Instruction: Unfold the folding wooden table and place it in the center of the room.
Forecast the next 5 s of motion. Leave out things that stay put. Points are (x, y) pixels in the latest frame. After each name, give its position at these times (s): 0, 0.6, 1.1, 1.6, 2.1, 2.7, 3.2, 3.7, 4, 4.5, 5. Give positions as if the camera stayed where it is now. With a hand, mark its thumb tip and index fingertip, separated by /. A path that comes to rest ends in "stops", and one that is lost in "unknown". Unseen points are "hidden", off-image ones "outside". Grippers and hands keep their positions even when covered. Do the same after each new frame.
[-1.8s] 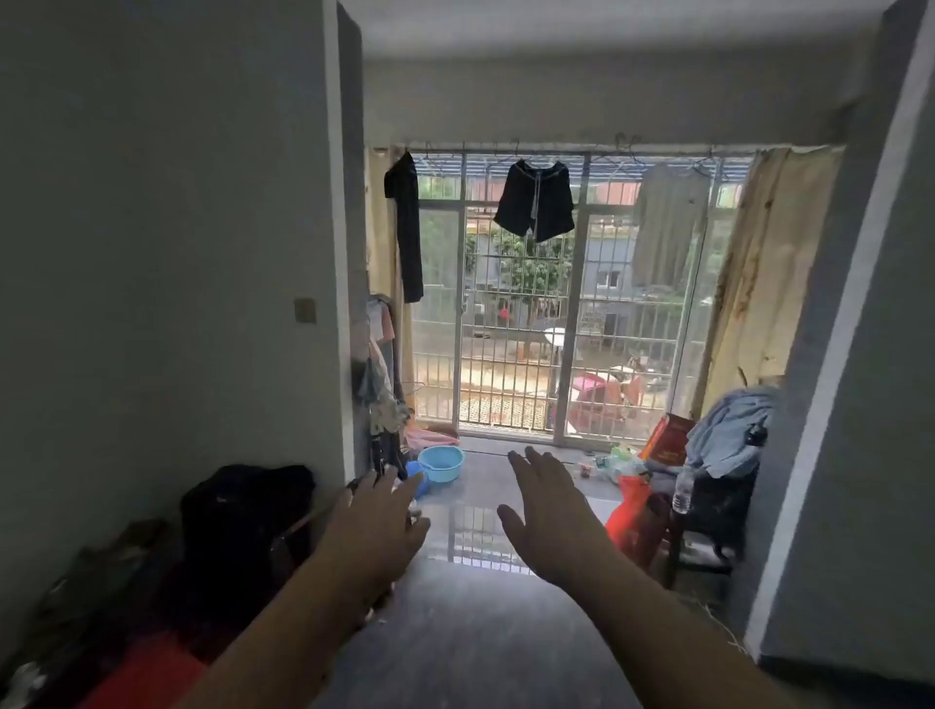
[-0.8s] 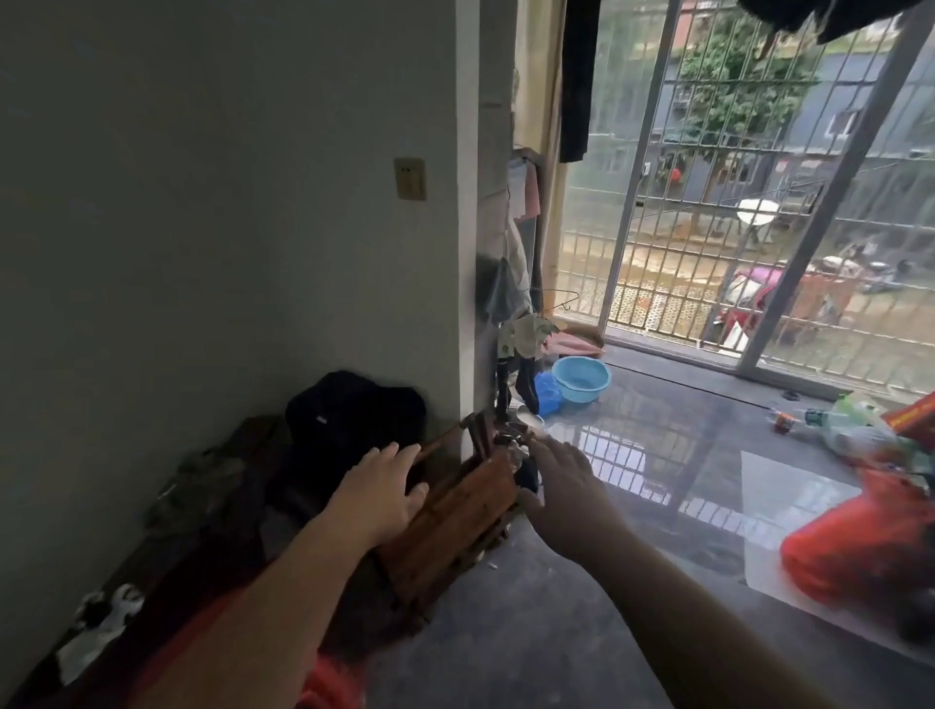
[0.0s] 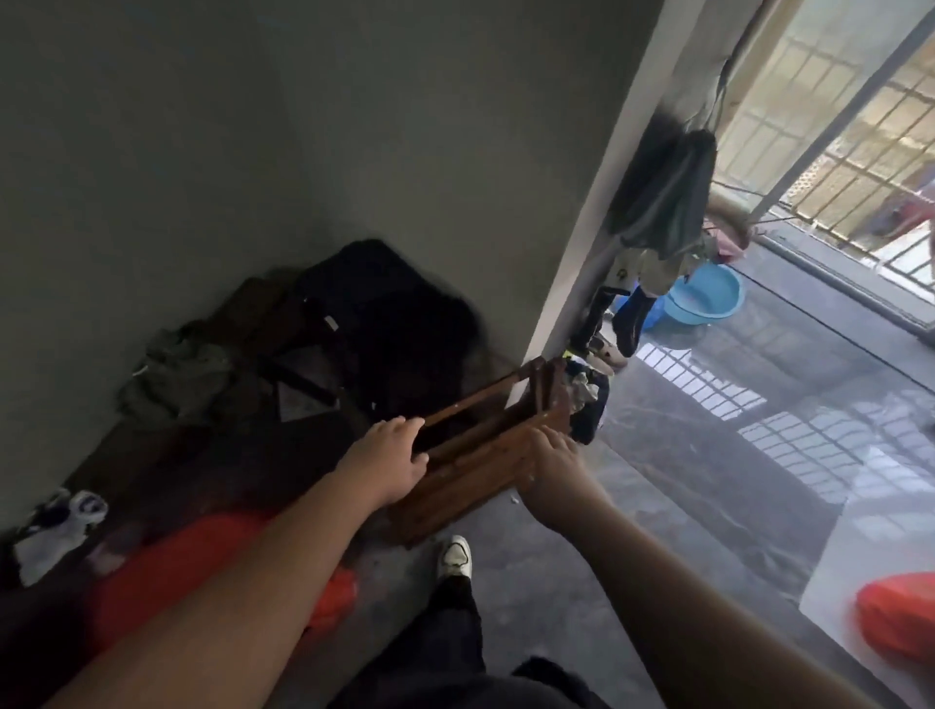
folding wooden table: (467, 460) (467, 460) (474, 453) (496, 477) (542, 522) outside outside outside outside outside outside
left hand: (426, 452)/(419, 414) (438, 408)/(436, 385) (450, 415)/(440, 417) (483, 476)/(475, 477) (517, 575)/(504, 576) outside outside unknown
right hand: (523, 474)/(528, 427) (487, 401)/(484, 401) (480, 384)/(479, 382) (510, 431)/(501, 437) (548, 512)/(542, 517) outside outside outside unknown

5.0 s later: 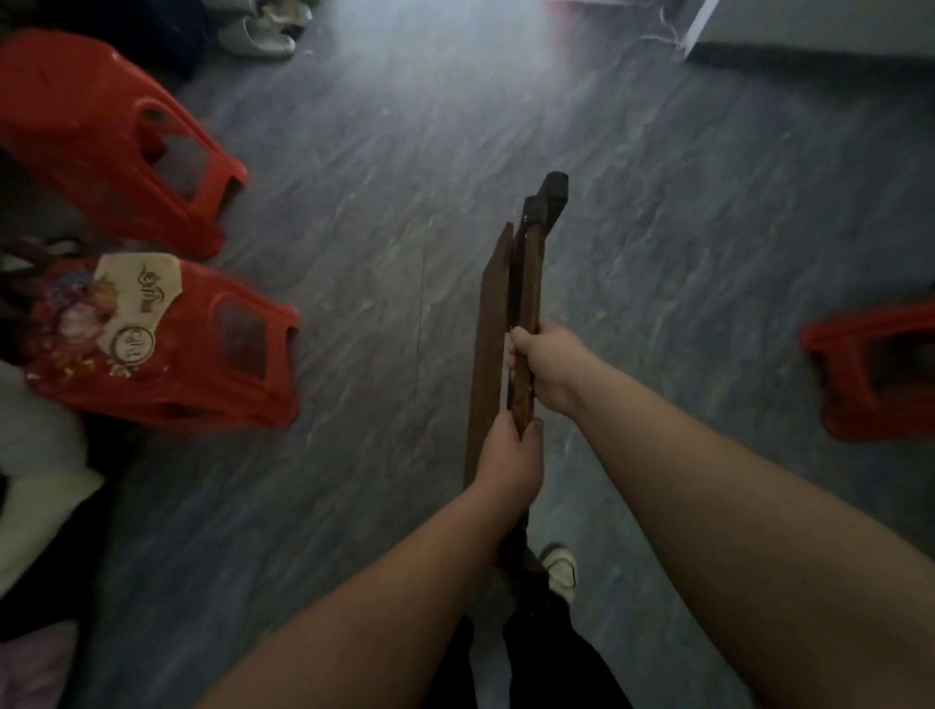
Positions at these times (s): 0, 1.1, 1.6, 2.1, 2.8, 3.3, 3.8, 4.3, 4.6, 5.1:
folding wooden table: (511, 365) (506, 448) (507, 444) (504, 442) (504, 442) (504, 442) (504, 460) (506, 465) (499, 468) (507, 472)
left hand: (539, 416)/(543, 422) (529, 502)/(528, 508) (522, 538)/(509, 511) (484, 622)/(469, 569) outside (473, 702)/(457, 646) (495, 599)/(478, 551) (489, 590)/(473, 553) (471, 594)/(458, 555) (432, 604)/(426, 564)
right hand: (515, 336)/(506, 336) (512, 437)/(507, 439) (545, 460)/(541, 454) (596, 620)/(599, 567) outside outside/(578, 667) (501, 598)/(520, 555) (510, 598)/(524, 557) (526, 599)/(542, 563) (581, 614)/(587, 577)

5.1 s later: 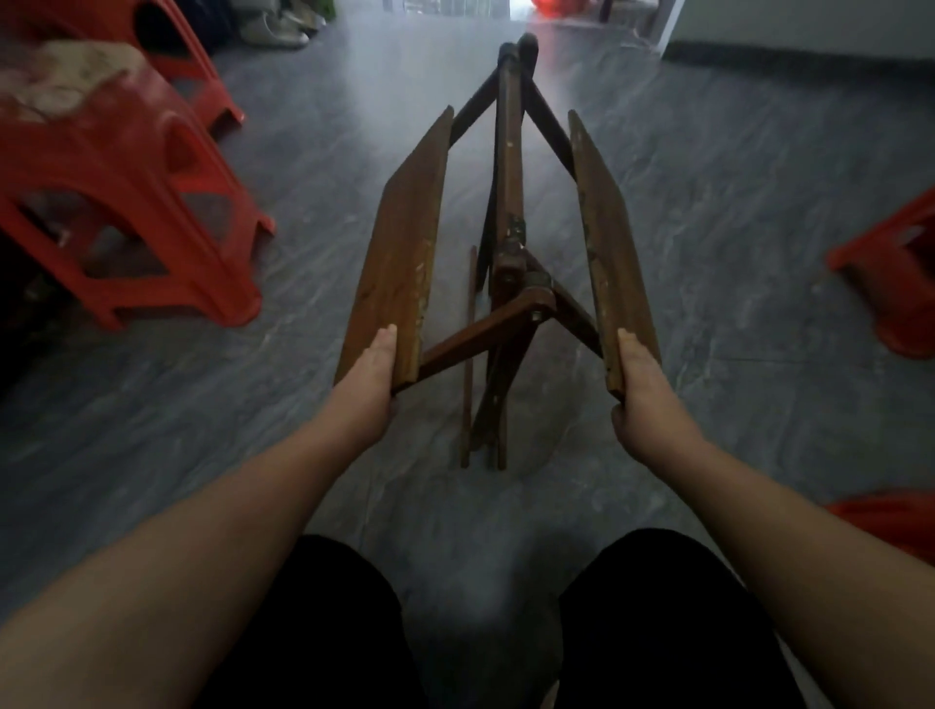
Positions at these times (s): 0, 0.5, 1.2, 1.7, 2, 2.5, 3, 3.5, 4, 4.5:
folding wooden table: (504, 263) (515, 234) (554, 187) (573, 155) (577, 130) (586, 164) (577, 189) (566, 212) (567, 209) (584, 240)
left hand: (395, 396)/(389, 324) (371, 363)/(403, 283) (390, 318)/(416, 225) (396, 262)/(433, 181) (403, 210)/(446, 138) (443, 263)/(478, 184) (432, 288)/(477, 216) (441, 342)/(461, 258) (464, 353)/(475, 269) (521, 384)/(526, 310)
right hand: (619, 402)/(623, 329) (650, 377)/(634, 296) (720, 318)/(691, 230) (768, 259)/(728, 167) (764, 239)/(723, 149) (731, 295)/(704, 199) (709, 341)/(672, 247) (641, 389)/(639, 293) (628, 381)/(643, 304) (615, 400)/(630, 333)

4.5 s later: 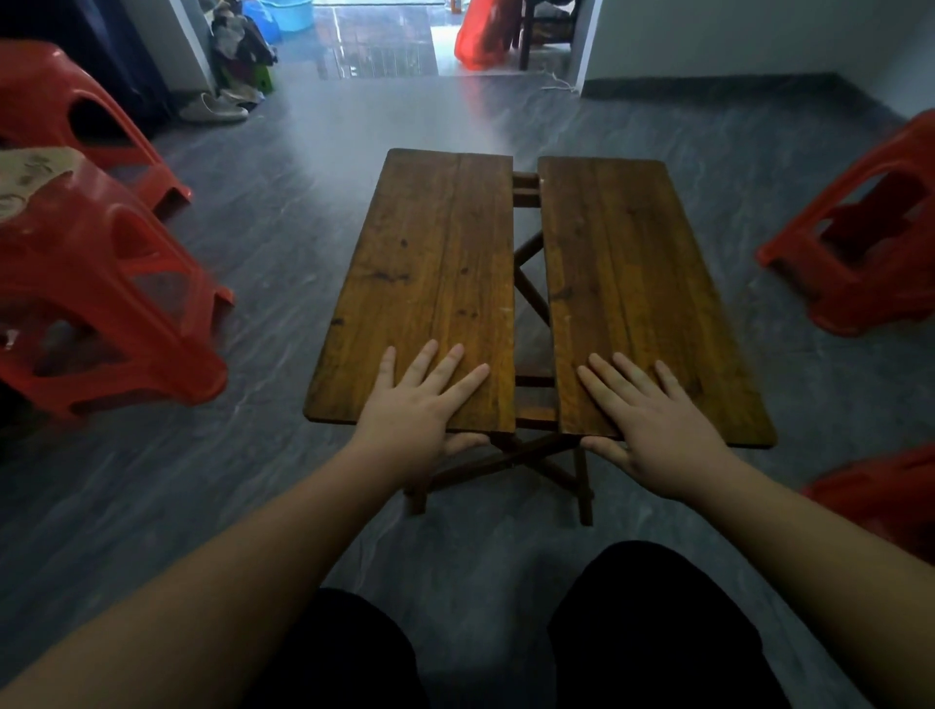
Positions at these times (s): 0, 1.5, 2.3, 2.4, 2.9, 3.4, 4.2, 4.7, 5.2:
folding wooden table: (532, 281) (524, 318) (535, 311) (535, 306) (518, 262) (507, 217) (486, 166) (485, 153) (482, 151)
left hand: (491, 429)/(486, 358) (497, 458)/(501, 372) (507, 422)/(504, 362) (511, 412)/(509, 352) (509, 335)/(501, 290) (508, 251)/(498, 213) (486, 179)/(483, 152) (486, 165)/(483, 140) (476, 166)/(477, 135)
right hand: (581, 431)/(584, 365) (611, 470)/(604, 390) (628, 446)/(605, 382) (631, 430)/(607, 368) (612, 347)/(589, 308) (598, 267)/(574, 238) (564, 191)/(545, 171) (558, 170)/(540, 154) (549, 166)/(534, 150)

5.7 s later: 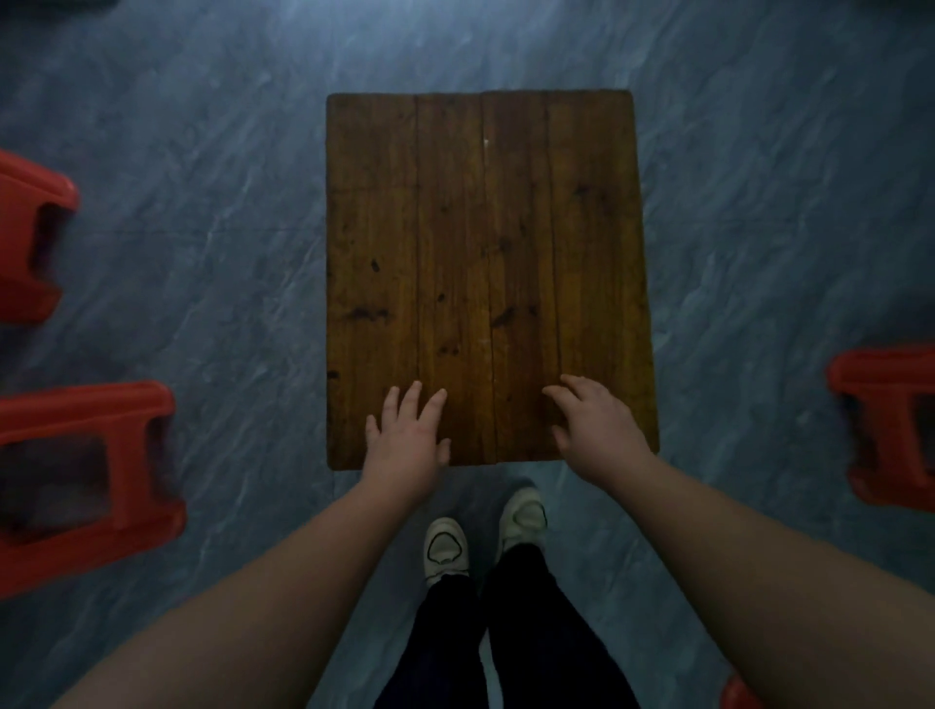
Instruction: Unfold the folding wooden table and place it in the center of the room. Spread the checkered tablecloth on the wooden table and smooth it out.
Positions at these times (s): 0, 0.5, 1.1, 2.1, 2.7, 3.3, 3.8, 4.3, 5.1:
left hand: (448, 434)/(440, 382) (465, 333)/(460, 258) (466, 328)/(461, 256) unknown
right hand: (552, 423)/(548, 379) (532, 321)/(544, 257) (535, 317)/(544, 254) unknown

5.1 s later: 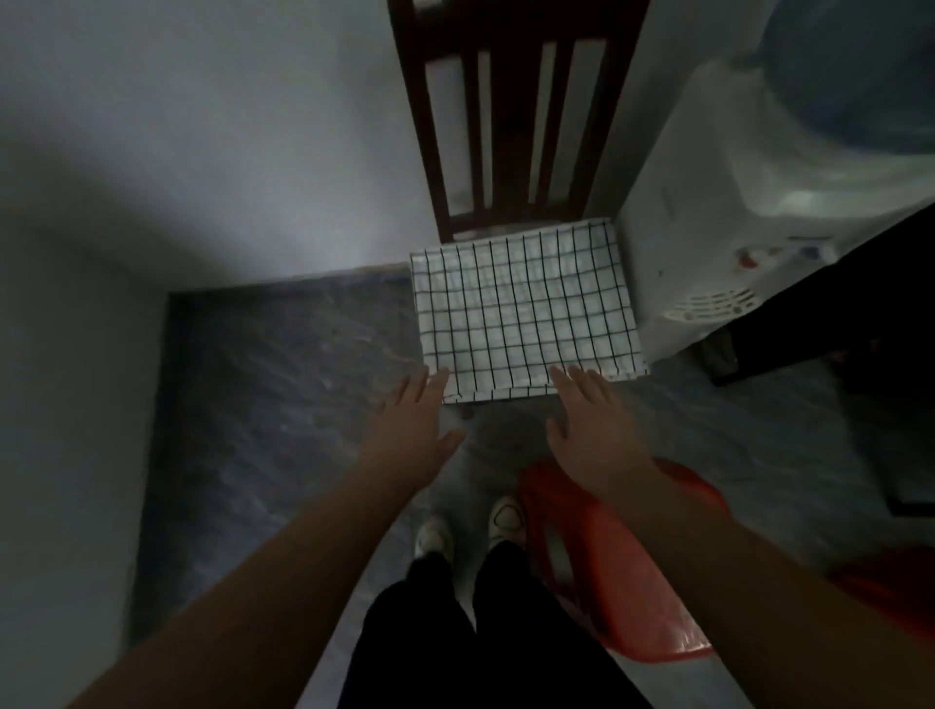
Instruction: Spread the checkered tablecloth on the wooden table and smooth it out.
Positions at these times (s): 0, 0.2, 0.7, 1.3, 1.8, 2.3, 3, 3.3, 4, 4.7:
white checkered tablecloth: (526, 310) (526, 310) (520, 310) (538, 341) (755, 562) outside hidden hidden hidden hidden
left hand: (465, 428)/(441, 362) (479, 415)/(469, 356) (458, 402)/(481, 361) (454, 341)/(468, 328) (650, 426)/(679, 425) outside unknown
right hand: (549, 417)/(556, 364) (524, 398)/(532, 348) (546, 393)/(524, 358) (559, 361)/(554, 350) (825, 608)/(809, 576) outside unknown

